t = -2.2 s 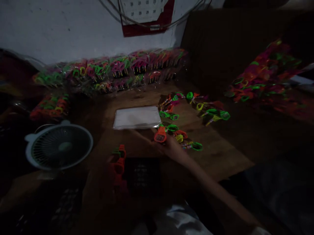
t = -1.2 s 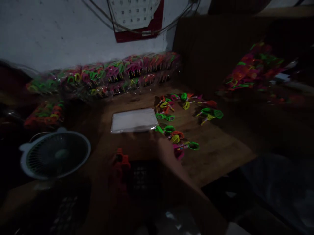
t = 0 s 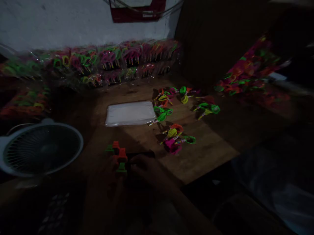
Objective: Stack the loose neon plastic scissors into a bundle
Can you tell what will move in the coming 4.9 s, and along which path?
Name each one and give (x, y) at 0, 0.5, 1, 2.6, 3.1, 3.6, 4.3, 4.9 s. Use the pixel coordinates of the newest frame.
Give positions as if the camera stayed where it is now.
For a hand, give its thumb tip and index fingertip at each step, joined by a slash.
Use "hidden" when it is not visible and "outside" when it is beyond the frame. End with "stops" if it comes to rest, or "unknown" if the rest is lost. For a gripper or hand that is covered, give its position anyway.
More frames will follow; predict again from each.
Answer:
pink plastic toy watch: (170, 143) (169, 140) hidden hidden (128, 157) stops
yellow plastic toy watch: (172, 133) (172, 133) (172, 133) (172, 133) (164, 129) (150, 134) (130, 150) (135, 143)
green plastic toy watch: (190, 140) (190, 140) hidden (184, 130) stops
left hand: (120, 174)/(118, 159) (118, 166)/(120, 154) (118, 165)/(120, 152) unknown
right hand: (138, 164)/(133, 159) (170, 138)/(168, 137) unknown

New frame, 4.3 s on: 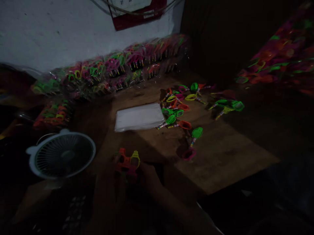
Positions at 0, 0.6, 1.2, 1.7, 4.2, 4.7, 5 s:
yellow plastic toy watch: (135, 159) (142, 151) (137, 157) (130, 143) stops
pink plastic toy watch: (189, 155) (189, 155) (189, 155) hidden (163, 161) (143, 173) (139, 179)
left hand: (129, 175)/(125, 161) (122, 178)/(121, 159) (123, 177)/(122, 157) (126, 169)/(124, 151) (126, 163)/(128, 152) stops
right hand: (133, 167)/(129, 167) (134, 163)/(134, 157) (135, 165)/(133, 165) unknown

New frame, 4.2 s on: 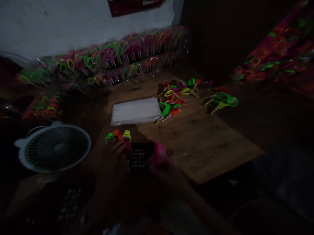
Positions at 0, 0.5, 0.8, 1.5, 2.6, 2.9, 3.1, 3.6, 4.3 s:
pink plastic toy watch: (159, 153) (140, 165) (135, 170) hidden hidden hidden hidden hidden (130, 169)
green plastic toy watch: (166, 112) (166, 112) (166, 112) (166, 112) (172, 106) (169, 112) (147, 142) (140, 151) (139, 149)
left hand: (123, 155)/(125, 145) (123, 156)/(126, 145) (123, 155)/(125, 144) (133, 162)/(130, 147) (130, 162)/(130, 148) (128, 162)/(128, 147) (123, 159)/(124, 144) (121, 159)/(125, 148) (123, 161)/(126, 159)
right hand: (151, 165)/(149, 161) (136, 172)/(134, 169) (131, 175)/(129, 174) (135, 164)/(134, 162) (174, 114)/(180, 112) (164, 121)/(163, 119) (135, 152)/(136, 146) (130, 158)/(131, 153) (130, 156)/(133, 152)

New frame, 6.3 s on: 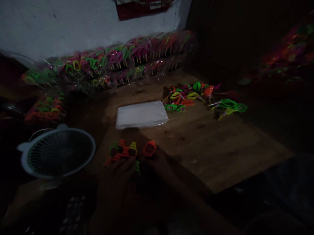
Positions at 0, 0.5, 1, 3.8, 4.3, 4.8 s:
orange plastic toy watch: (150, 149) (149, 149) hidden (140, 148) stops
green plastic toy watch: (170, 108) (170, 108) (170, 108) hidden (147, 160) (147, 164)
green plastic toy watch: (181, 108) (181, 108) (181, 108) hidden (179, 143) (179, 143)
left hand: (129, 177)/(135, 167) (136, 183)/(135, 169) (137, 185)/(135, 168) (137, 144)/(142, 140) (135, 142)/(139, 138) (140, 165)/(148, 151)

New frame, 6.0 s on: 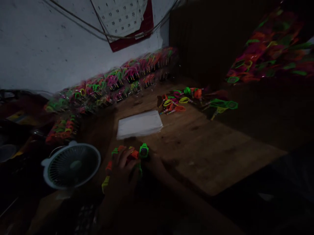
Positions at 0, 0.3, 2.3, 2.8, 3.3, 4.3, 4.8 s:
green plastic toy watch: (144, 151) (147, 153) (129, 152) stops
orange plastic toy watch: hidden hidden hidden (160, 147) (154, 173) (126, 177) (126, 177)
green plastic toy watch: hidden hidden hidden (159, 146) (159, 146) (159, 146) (154, 168)
green plastic toy watch: hidden hidden (167, 141) (154, 136) stops
left hand: (135, 167)/(140, 160) (133, 167)/(139, 160) (131, 167)/(135, 156) (118, 174)/(123, 165) (127, 171)/(131, 159) (136, 180)/(136, 167) (129, 179)/(125, 164)
right hand: (140, 161)/(139, 157) (143, 161)/(142, 158) (163, 154)/(161, 146) (170, 152)/(165, 147) (144, 180)/(145, 172) (146, 170)/(144, 166) (146, 174)/(146, 171)

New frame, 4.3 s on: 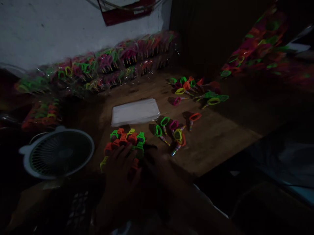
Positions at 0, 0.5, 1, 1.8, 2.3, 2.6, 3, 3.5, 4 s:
green plastic toy watch: (158, 131) (156, 151) (132, 169) (132, 168) (132, 168) (132, 168) hidden hidden hidden
orange plastic toy watch: (182, 138) (182, 138) (182, 138) (188, 120) (142, 152) (135, 152) (136, 151) (133, 152) (133, 152)
pink plastic toy watch: (174, 125) (174, 125) (174, 125) (174, 125) (174, 125) (174, 125) (174, 125) (174, 125) (160, 124)
left hand: (137, 163)/(137, 150) (130, 163)/(125, 148) (126, 163)/(125, 149) (128, 164)/(125, 149) (128, 163)/(125, 149) (129, 162)/(125, 148) (129, 162)/(132, 158) (132, 159)/(132, 147) (129, 154)/(134, 144)
right hand: (145, 155)/(142, 151) (146, 157)/(145, 155) (131, 172)/(124, 172) (190, 130)/(192, 128) (135, 159)/(134, 158) (133, 157)/(126, 156) (134, 157)/(128, 154) (136, 155)/(132, 151) (156, 134)/(156, 132)

